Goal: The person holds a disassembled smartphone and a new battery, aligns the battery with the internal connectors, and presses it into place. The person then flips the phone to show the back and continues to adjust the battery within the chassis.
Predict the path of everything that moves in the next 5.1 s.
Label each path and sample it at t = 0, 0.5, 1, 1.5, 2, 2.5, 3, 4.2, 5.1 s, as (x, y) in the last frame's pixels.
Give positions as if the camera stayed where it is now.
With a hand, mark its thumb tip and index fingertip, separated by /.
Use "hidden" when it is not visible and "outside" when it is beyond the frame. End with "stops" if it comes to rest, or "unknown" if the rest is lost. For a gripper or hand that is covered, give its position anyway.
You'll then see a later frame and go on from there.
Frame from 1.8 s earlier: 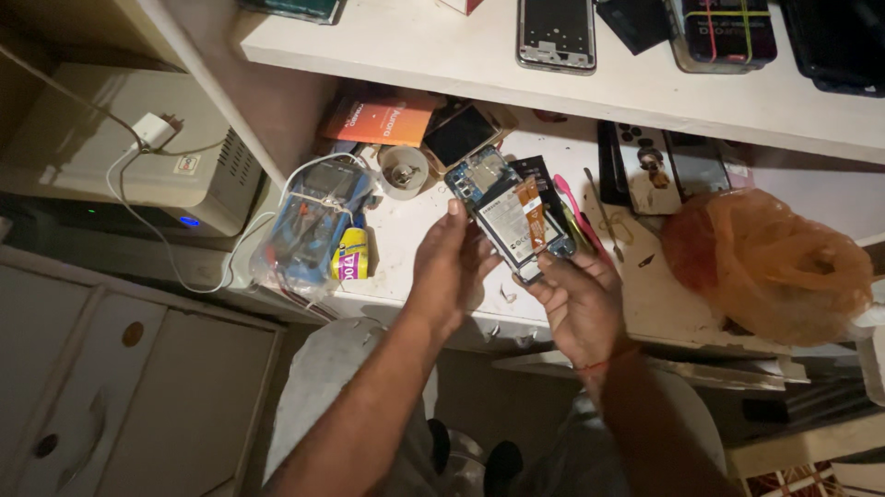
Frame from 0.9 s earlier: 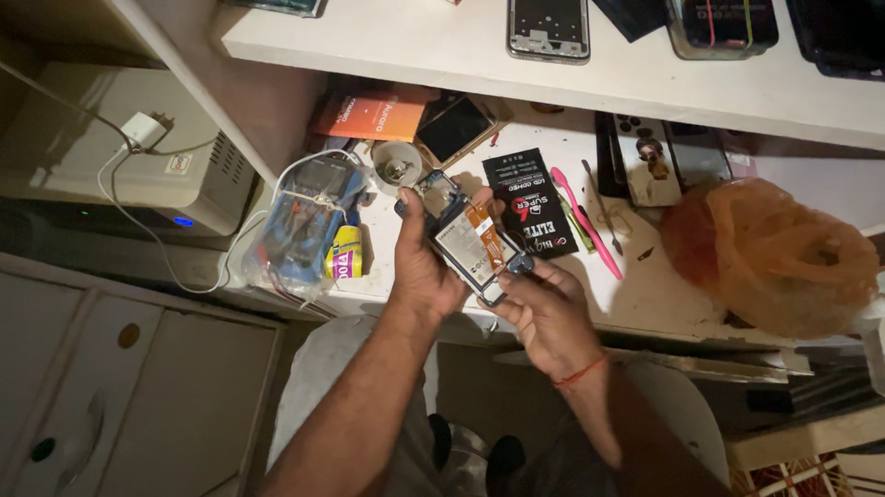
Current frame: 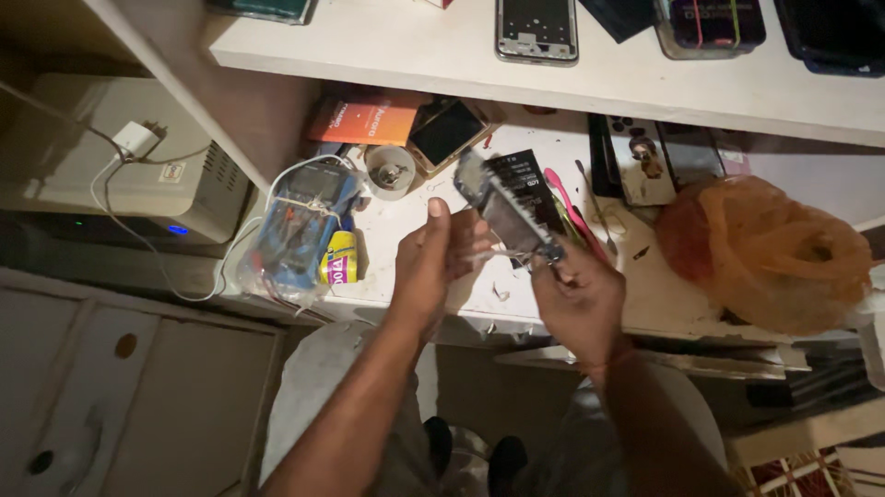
disassembled smartphone: (506, 210) (476, 226) (472, 235) (478, 245) (488, 235) (545, 271) (556, 276) (570, 310) (535, 286)
left hand: (435, 208)/(475, 221) (456, 214)/(469, 222) (462, 229)/(467, 236) (459, 239)/(467, 240) (476, 239)/(483, 232) (517, 297)/(528, 271) (522, 309)/(534, 285) (528, 324)/(535, 304) (507, 299)/(515, 273)
right hand: (536, 261)/(535, 233) (517, 283)/(504, 248) (505, 293)/(495, 262) (506, 296)/(511, 289) (530, 290)/(540, 244) (576, 246)/(590, 215) (584, 278)/(614, 272) (571, 292)/(587, 280) (584, 276)/(586, 247)

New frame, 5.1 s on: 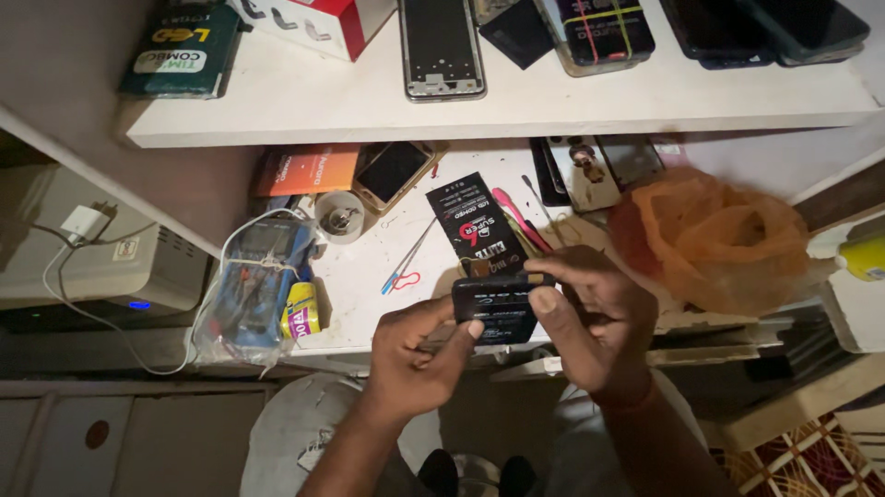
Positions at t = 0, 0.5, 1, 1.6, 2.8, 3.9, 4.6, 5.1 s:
disassembled smartphone: (498, 308) (499, 307) (458, 263) (474, 266) (494, 270) (467, 248) (481, 233) (469, 235)
left hand: (475, 325)/(478, 298) (481, 323)/(490, 299) (444, 279)/(453, 262) (461, 278)/(470, 267) (486, 294)/(490, 293) (467, 278)/(468, 279) (413, 264)/(431, 281) (454, 258)/(460, 250)
right hand: (541, 291)/(538, 262) (540, 278)/(538, 275) (558, 239)/(554, 242) (496, 261)/(493, 256) (511, 252)/(499, 252) (511, 281)/(503, 281) (524, 263)/(522, 255) (506, 265)/(501, 261)

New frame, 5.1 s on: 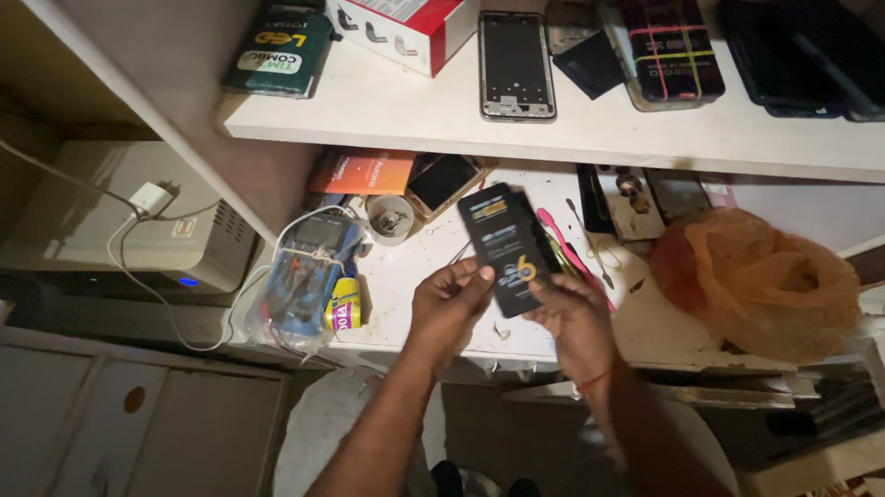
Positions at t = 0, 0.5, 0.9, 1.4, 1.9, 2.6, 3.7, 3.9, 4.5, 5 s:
disassembled smartphone: (506, 250) (480, 257) (506, 277) (585, 238) (584, 235) (577, 237) (523, 264) (513, 267) (466, 278) (451, 276)
black printed Elite card: (539, 237) (539, 237) (539, 237) (539, 237) (539, 237) (538, 263) (508, 271) stops
blue-tipped metal tweezers: (459, 253) (459, 253) (459, 253) (459, 253) (459, 253) (459, 253) (383, 299) (397, 290) stops
red rubber band: hidden hidden hidden hidden hidden (445, 280) (397, 294) (387, 297) stops
left hand: (489, 270)/(495, 264) (480, 277)/(483, 276) (503, 299)/(501, 288) (492, 297)/(499, 264) (502, 310)/(478, 267) (503, 337)/(517, 288) (477, 305)/(456, 264) (475, 278)/(460, 253) (484, 279)/(495, 280) (445, 260)/(467, 253)
right hand: (539, 283)/(534, 279) (513, 298)/(509, 288) (515, 296)/(508, 285) (586, 263)/(584, 256) (586, 257)/(591, 272) (581, 262)/(581, 258) (541, 284)/(544, 268) (535, 289)/(532, 275) (495, 317)/(491, 297) (556, 281)/(553, 277)

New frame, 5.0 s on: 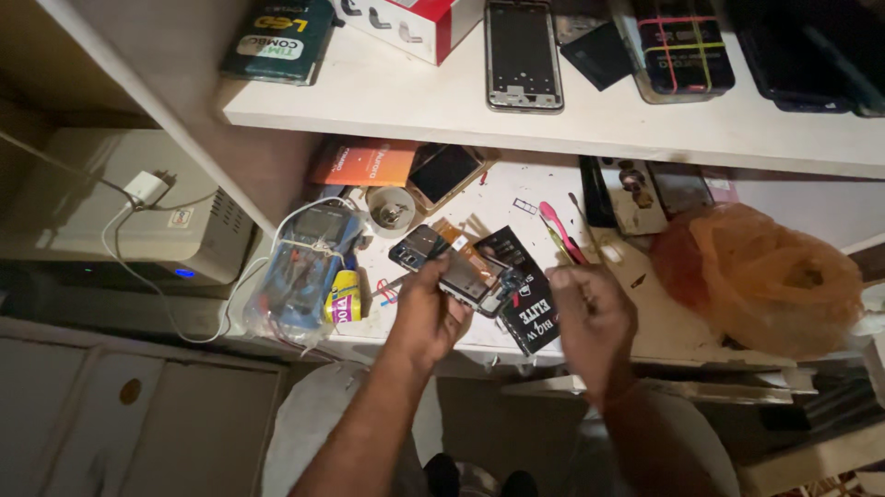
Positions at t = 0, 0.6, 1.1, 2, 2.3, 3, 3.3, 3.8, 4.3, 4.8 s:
disassembled smartphone: (452, 269) (461, 270) (459, 274) (495, 297) (525, 333) (531, 349) (525, 350) (480, 301) (450, 276) (429, 262)
left hand: (446, 254)/(468, 246) (453, 256)/(483, 246) (455, 256)/(463, 257) (502, 289)/(506, 281) (538, 329)/(547, 313) (548, 349)/(555, 332) (543, 347)/(548, 335) (489, 293)/(495, 277) (456, 257)/(457, 244) (427, 244)/(433, 231)
right hand: (558, 275)/(555, 271) (530, 296)/(521, 303) (521, 308)/(515, 311) (531, 300)/(525, 298) (555, 272)/(536, 271) (530, 279)/(521, 281) (523, 280)/(517, 283) (510, 286)/(493, 284) stops

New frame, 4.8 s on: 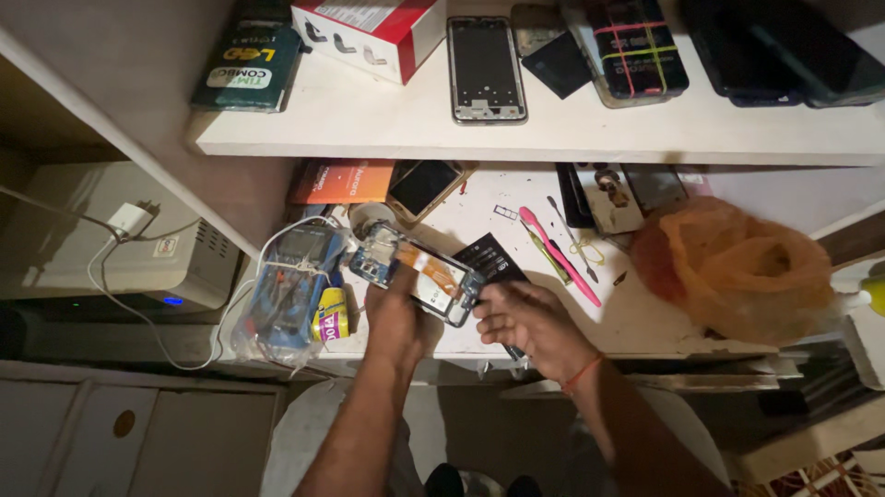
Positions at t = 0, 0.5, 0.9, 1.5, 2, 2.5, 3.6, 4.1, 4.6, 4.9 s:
disassembled smartphone: (416, 273) (439, 269) (449, 267) (452, 266) (478, 283) (519, 282) (496, 289) (491, 290) (487, 281) (487, 281)
left hand: (413, 256)/(418, 242) (441, 267)/(442, 258) (449, 266)/(451, 266) (451, 269)/(452, 263) (476, 287)/(470, 279) (470, 280)/(476, 272) (508, 380)/(478, 297) (511, 365)/(468, 283) (509, 361)/(477, 278) (505, 350)/(474, 274)
right hand: (497, 292)/(483, 298) (509, 284)/(504, 290) (489, 299)/(491, 280) (495, 292)/(506, 253) (528, 283)/(522, 280) (553, 276)/(546, 270) (525, 276)/(523, 275) (520, 276)/(516, 272) (525, 273)/(526, 264) (558, 306)/(552, 290)

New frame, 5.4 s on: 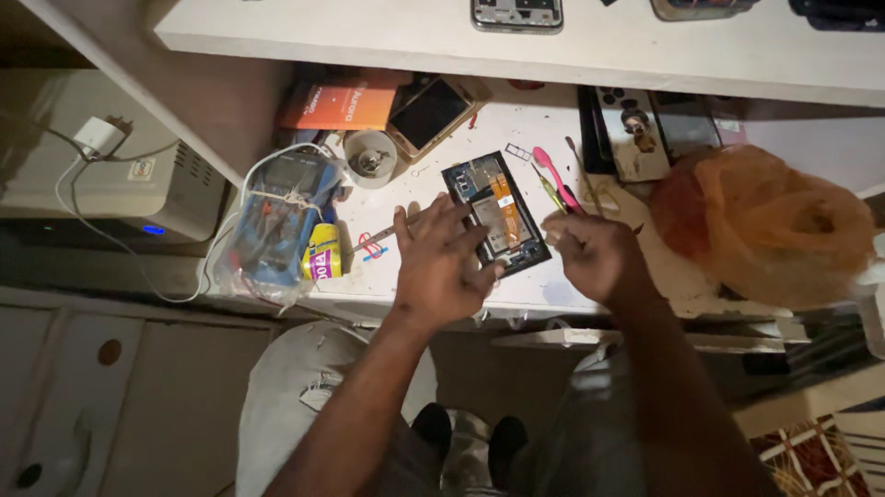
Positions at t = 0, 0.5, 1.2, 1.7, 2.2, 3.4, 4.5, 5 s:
left hand: (498, 273)/(485, 233) (501, 277)/(506, 250) stops
right hand: (558, 237)/(546, 223) (560, 249)/(543, 231) (555, 264)/(534, 247) (555, 271)/(532, 246) (556, 266)/(542, 258) (561, 254)/(543, 237) (551, 266)/(535, 251) (543, 258)/(531, 251)

